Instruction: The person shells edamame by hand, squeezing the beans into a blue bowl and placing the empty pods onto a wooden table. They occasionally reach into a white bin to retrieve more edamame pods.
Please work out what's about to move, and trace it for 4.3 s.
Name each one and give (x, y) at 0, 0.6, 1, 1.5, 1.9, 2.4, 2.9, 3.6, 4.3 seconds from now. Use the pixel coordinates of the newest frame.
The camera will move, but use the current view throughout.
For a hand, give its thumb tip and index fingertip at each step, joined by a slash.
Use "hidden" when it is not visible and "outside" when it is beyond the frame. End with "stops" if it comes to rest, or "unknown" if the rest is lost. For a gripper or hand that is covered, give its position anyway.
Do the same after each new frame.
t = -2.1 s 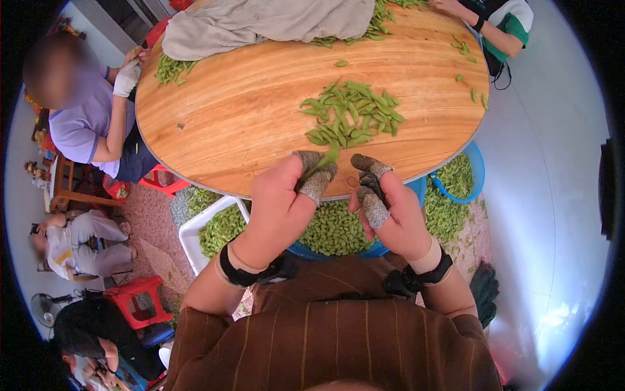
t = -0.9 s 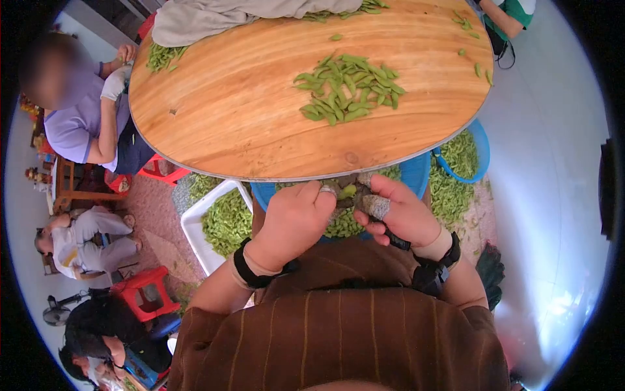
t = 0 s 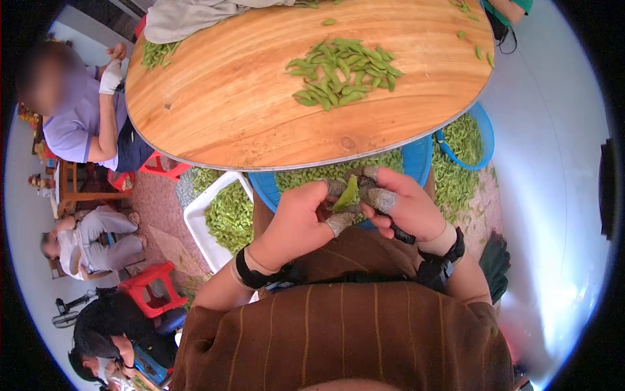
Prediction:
small black cutting tool: (389, 222) (381, 217) (389, 222) (398, 209) (375, 188) (363, 187) (388, 211) (376, 211) (363, 193)
green edamame pod: (348, 195) (340, 178) (341, 194) (349, 190) (351, 200) (303, 190) (314, 186) (329, 181) (319, 175)
left hand: (349, 214)/(344, 197) (337, 197)/(337, 195) (326, 185)/(338, 191) (338, 200)/(348, 188) (346, 206)/(354, 199) (308, 196)/(316, 185) (332, 210)/(334, 176) (335, 198)/(338, 185) (332, 192)/(335, 196)
right hand: (365, 193)/(351, 181) (361, 195)/(351, 193) (366, 198)/(351, 193) (376, 193)/(369, 189) (372, 199)/(373, 186) (355, 197)/(354, 182) (368, 181)/(367, 187) (357, 180)/(358, 191) (358, 200)/(346, 185)

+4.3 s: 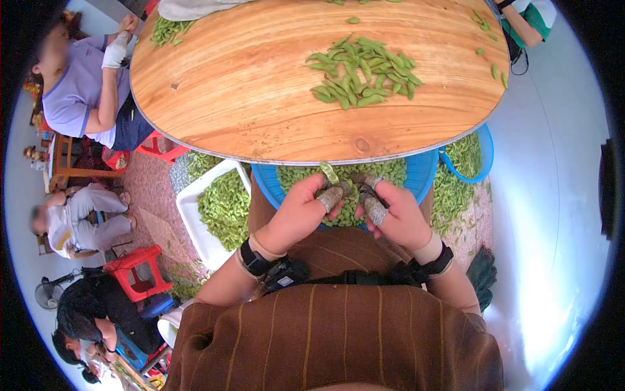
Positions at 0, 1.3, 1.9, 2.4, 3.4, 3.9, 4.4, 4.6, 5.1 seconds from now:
small black cutting tool: (371, 197) (371, 205) (361, 196) (403, 126) (388, 159) (379, 165) (376, 173) (377, 173) (398, 188)
green edamame pod: (329, 174) (343, 208) (260, 205) hidden hidden hidden hidden hidden hidden
green edamame pod: hidden hidden hidden (365, 115) (354, 155) (345, 154) (351, 165) (351, 166) (365, 150)
left hand: (340, 193)/(342, 198) (337, 204)/(342, 213) (262, 223)/(265, 204) (337, 175)/(348, 167) (334, 178)/(349, 173) (332, 184)/(333, 174) (333, 190)/(335, 179) (327, 190)/(334, 177) (341, 175)/(343, 184)
right hand: (367, 204)/(355, 188) (359, 220)/(359, 207) (357, 205)/(360, 195) (380, 133)/(391, 119) (373, 169)/(366, 156) (378, 183)/(364, 157) (374, 188)/(357, 171) (375, 187)/(355, 171) (381, 163)/(365, 154)

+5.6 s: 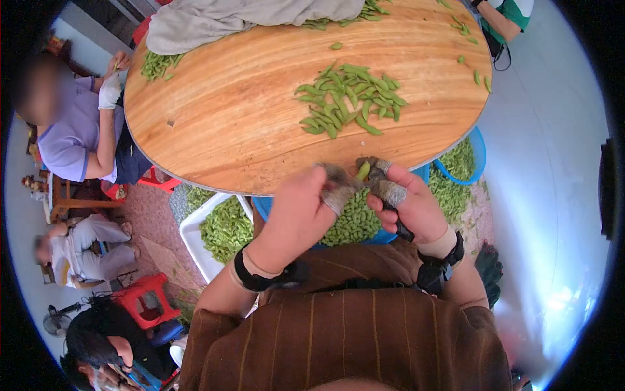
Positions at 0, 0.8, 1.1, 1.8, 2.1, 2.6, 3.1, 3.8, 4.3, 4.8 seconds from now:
small black cutting tool: (391, 210) (381, 238) (374, 215) (362, 226) (352, 225) (339, 191) (363, 194) (360, 207) (356, 212) (381, 242)
green edamame pod: (364, 170) (349, 210) (351, 216) (289, 233) (266, 238) hidden hidden hidden hidden hidden
short green edamame pod piece: hidden (316, 176) (316, 176) (316, 176) (316, 176) (318, 184) (335, 213) (324, 194) (333, 198) (344, 210)
left hand: (328, 180)/(328, 171) (341, 216)/(335, 211) (339, 228)/(342, 231) (341, 255)/(342, 258) (268, 252)/(263, 251) (304, 207)/(313, 208) (326, 208)/(339, 216) (319, 208)/(328, 213) (324, 216)/(325, 220) (333, 210)/(332, 233)
right hand: (378, 183)/(364, 174) (366, 222)/(358, 225) (366, 228)/(364, 230) (354, 240)/(357, 244) (345, 241)/(350, 228) (337, 202)/(340, 187) (352, 212)/(351, 204) (355, 219)/(345, 206) (356, 232)/(347, 223) (362, 219)/(349, 221)

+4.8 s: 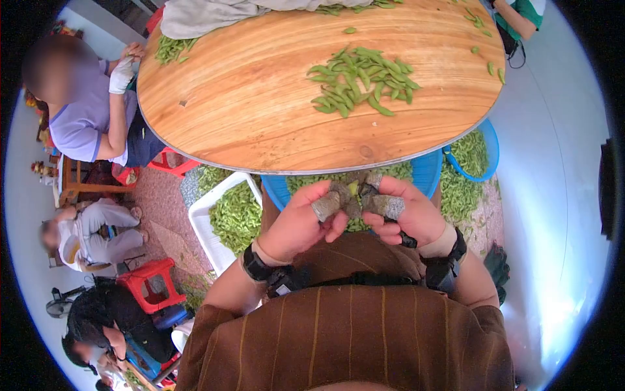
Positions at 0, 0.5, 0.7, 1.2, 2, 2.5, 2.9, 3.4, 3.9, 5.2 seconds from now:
small black cutting tool: (391, 223) (377, 196) (373, 186) (358, 204) (391, 180) (385, 188) (399, 215) (400, 218) (385, 197) (377, 193)
long curved edamame pod: (380, 108) (380, 108) (380, 108) (380, 108) (354, 162) (359, 176) (359, 187) (328, 193) (353, 187) (335, 172)
left hand: (342, 188)/(340, 212) (332, 184)/(348, 200) (331, 189)/(355, 197) (307, 207)/(309, 220) (353, 179)/(365, 177) (347, 197)/(362, 192) (350, 211)/(351, 200) (323, 185)/(343, 201) (343, 212)/(339, 206) (334, 191)/(341, 185)
right hand: (371, 198)/(358, 199) (366, 209)/(364, 190) (360, 205)/(360, 193) (360, 207)/(358, 194) (378, 190)/(376, 169) (378, 200)/(367, 180) (379, 193)/(365, 193) (384, 202)/(369, 199) (373, 205)/(379, 191) (365, 205)/(375, 191)

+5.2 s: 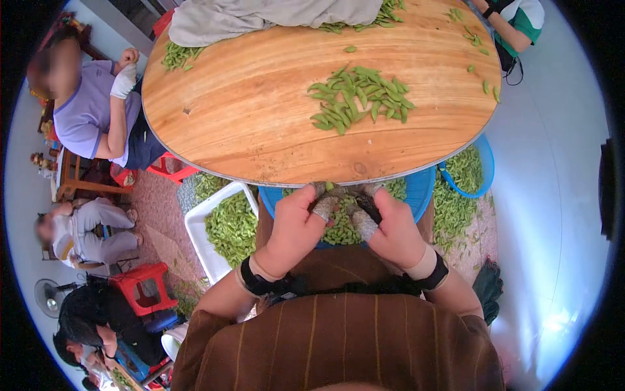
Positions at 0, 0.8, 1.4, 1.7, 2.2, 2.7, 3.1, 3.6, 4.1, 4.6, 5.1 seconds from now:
small black cutting tool: (369, 207) (371, 206) (367, 204) (369, 205) (376, 215) (371, 210) (369, 210) (424, 106) (397, 126) (389, 170) (375, 187)
long curved edamame pod: (330, 187) (350, 201) (349, 199) (347, 195) (350, 210) (349, 204) (337, 198) hidden hidden hidden hidden
green edamame pod: hidden hidden hidden hidden hidden hidden hidden hidden (376, 130) (356, 186) (350, 178)
left hand: (329, 204)/(336, 199) (331, 219)/(337, 208) (329, 220)/(332, 208) (329, 217)/(335, 205) (338, 201)/(342, 220) (340, 203)/(343, 214) (326, 204)/(335, 210) (242, 228)/(234, 213) (311, 215)/(318, 201) (338, 197)/(344, 183) (337, 195)/(339, 186)
right hand: (358, 219)/(368, 206) (363, 218)/(356, 209) (362, 217)/(355, 216) (364, 218)/(358, 219) (364, 226)/(351, 206) (362, 216)/(361, 201) (369, 218)/(372, 209) (416, 111)/(421, 104) (383, 135)/(390, 127) (374, 185)/(371, 174) (370, 196)/(356, 175)

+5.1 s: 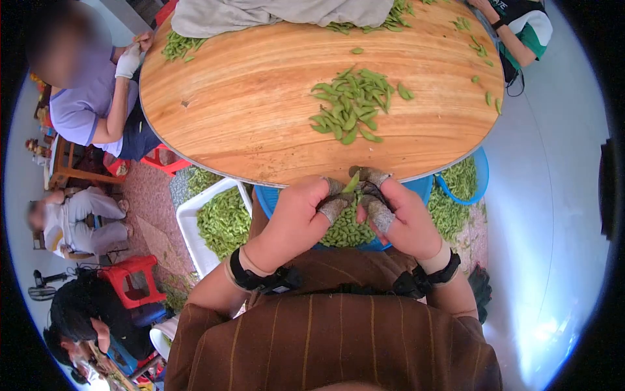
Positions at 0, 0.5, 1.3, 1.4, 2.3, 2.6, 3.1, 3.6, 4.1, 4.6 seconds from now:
small black cutting tool: (376, 194) (388, 235) (384, 207) (386, 214) (397, 155) (391, 139) (380, 208) (377, 209) (379, 218) (377, 186)
green edamame pod: (352, 183) (354, 199) (352, 202) (354, 205) (291, 206) hidden hidden hidden hidden hidden
green edamame pod: (371, 136) (371, 136) (371, 136) (371, 136) (371, 136) (370, 134) (344, 182) (352, 191) (355, 204) hidden
left hand: (337, 199)/(339, 191) (347, 219)/(344, 216) (339, 214)/(348, 220) (334, 217)/(348, 217) (285, 231)/(293, 209) (250, 235)/(254, 217) (343, 196)/(353, 196) (332, 215)/(351, 206) (339, 198)/(343, 209) (294, 222)/(294, 220)
right hand: (371, 203)/(358, 181) (369, 208)/(357, 204) (372, 218)/(369, 212) (369, 219)/(377, 202) (388, 162)/(391, 150) (386, 147)/(390, 135) (372, 217)/(369, 201) (371, 222)/(366, 212) (366, 217)/(362, 200) (367, 193)/(377, 184)

